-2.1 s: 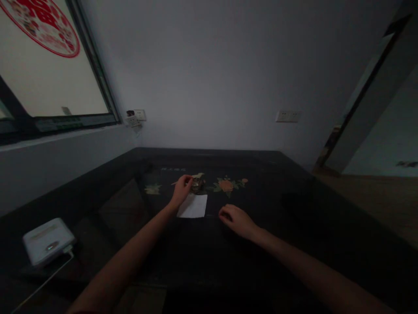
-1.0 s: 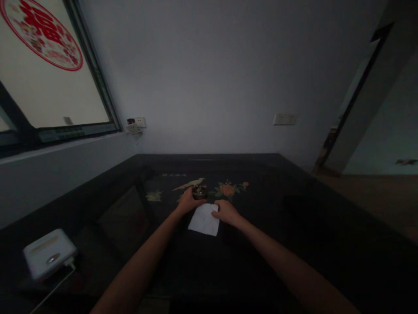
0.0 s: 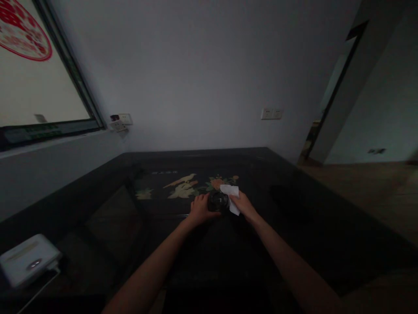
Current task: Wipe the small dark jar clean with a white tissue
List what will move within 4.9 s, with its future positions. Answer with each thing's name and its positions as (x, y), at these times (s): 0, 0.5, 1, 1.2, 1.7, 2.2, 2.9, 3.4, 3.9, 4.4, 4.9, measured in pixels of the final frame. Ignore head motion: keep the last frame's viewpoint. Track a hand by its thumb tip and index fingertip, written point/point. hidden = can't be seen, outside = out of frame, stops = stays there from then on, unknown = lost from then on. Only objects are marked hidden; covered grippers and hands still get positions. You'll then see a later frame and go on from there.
small dark jar: (218, 202) (218, 201) (216, 190) (209, 191) (212, 194) (207, 194) (207, 195) (208, 189) (209, 194) (208, 193) (211, 191)
white tissue: (231, 196) (229, 199) (228, 193) (229, 192) (230, 186) (219, 193) (216, 197) (219, 191) (215, 195) (212, 197) (215, 192)
left hand: (220, 215)/(212, 194) (221, 210)/(215, 194) (213, 190)/(207, 180) (202, 186)/(210, 184) (204, 189)/(213, 187) (199, 187)/(211, 186) (202, 184)/(213, 187) (202, 183)/(211, 183) (203, 184)/(215, 188) (203, 185)/(215, 188) (206, 186)/(214, 188)
right hand: (229, 195)/(227, 194) (228, 193)/(225, 198) (228, 189)/(223, 190) (232, 186)/(227, 189) (234, 193)/(228, 180) (225, 202)/(214, 190) (223, 202)/(209, 194) (230, 199)/(216, 190) (222, 200)/(209, 195) (216, 206)/(206, 200) (216, 202)/(206, 198)

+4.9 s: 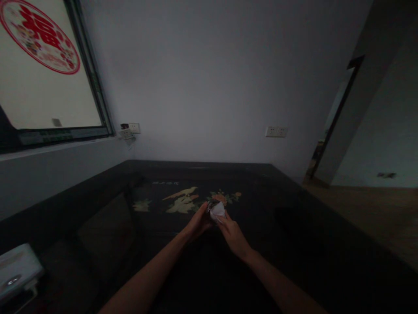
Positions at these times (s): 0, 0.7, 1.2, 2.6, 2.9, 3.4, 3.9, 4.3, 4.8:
white tissue: (217, 211) (217, 218) (214, 224) (216, 227) (213, 223) (217, 227) stops
right hand: (217, 222)/(207, 216) (220, 221)/(209, 213) (219, 228)/(204, 218) (222, 233)/(207, 223) (219, 233)/(205, 223) (224, 234)/(208, 225) (222, 233)/(208, 228) stops

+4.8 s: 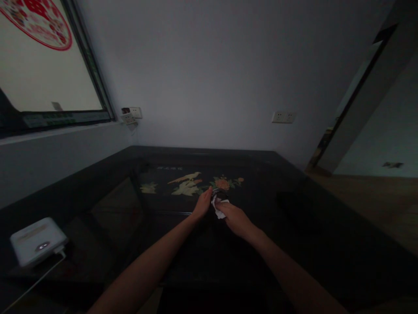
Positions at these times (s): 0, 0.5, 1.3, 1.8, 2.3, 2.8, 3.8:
right hand: (224, 212)/(211, 207) (229, 211)/(214, 200) (225, 207)/(215, 199) (218, 209)/(212, 197) (228, 209)/(215, 199) (218, 209)/(209, 197) (219, 207)/(210, 197)

